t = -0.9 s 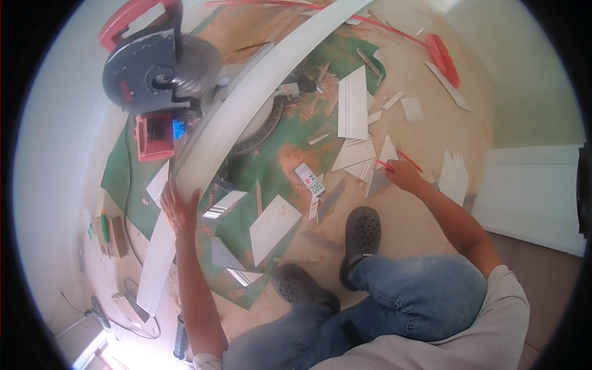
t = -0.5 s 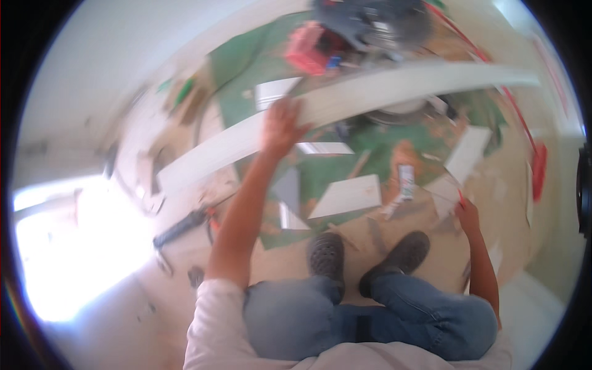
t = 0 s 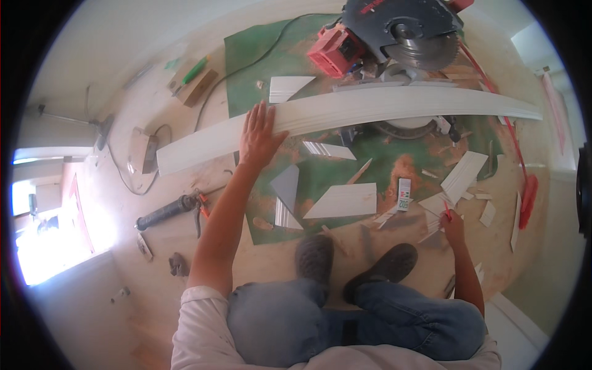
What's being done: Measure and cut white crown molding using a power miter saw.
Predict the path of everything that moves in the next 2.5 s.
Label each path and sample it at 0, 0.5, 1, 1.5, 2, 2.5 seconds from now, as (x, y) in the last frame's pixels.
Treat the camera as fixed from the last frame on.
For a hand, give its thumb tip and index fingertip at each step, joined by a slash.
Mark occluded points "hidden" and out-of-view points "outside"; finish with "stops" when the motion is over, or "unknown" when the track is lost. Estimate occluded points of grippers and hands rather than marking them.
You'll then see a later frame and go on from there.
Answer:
red pencil: (447, 210) (452, 210) (452, 211) (447, 212) (505, 304) (481, 283)
left hand: (288, 132)/(275, 106) (249, 140)/(234, 121) (341, 205)/(342, 180) (346, 202)/(349, 186) (310, 229)/(305, 200) (340, 262)/(332, 252)
right hand: (444, 217)/(444, 218) (448, 216)/(447, 217) (447, 217)/(446, 219) (442, 218)/(441, 221) (497, 292)/(498, 287) (482, 297)/(474, 297)

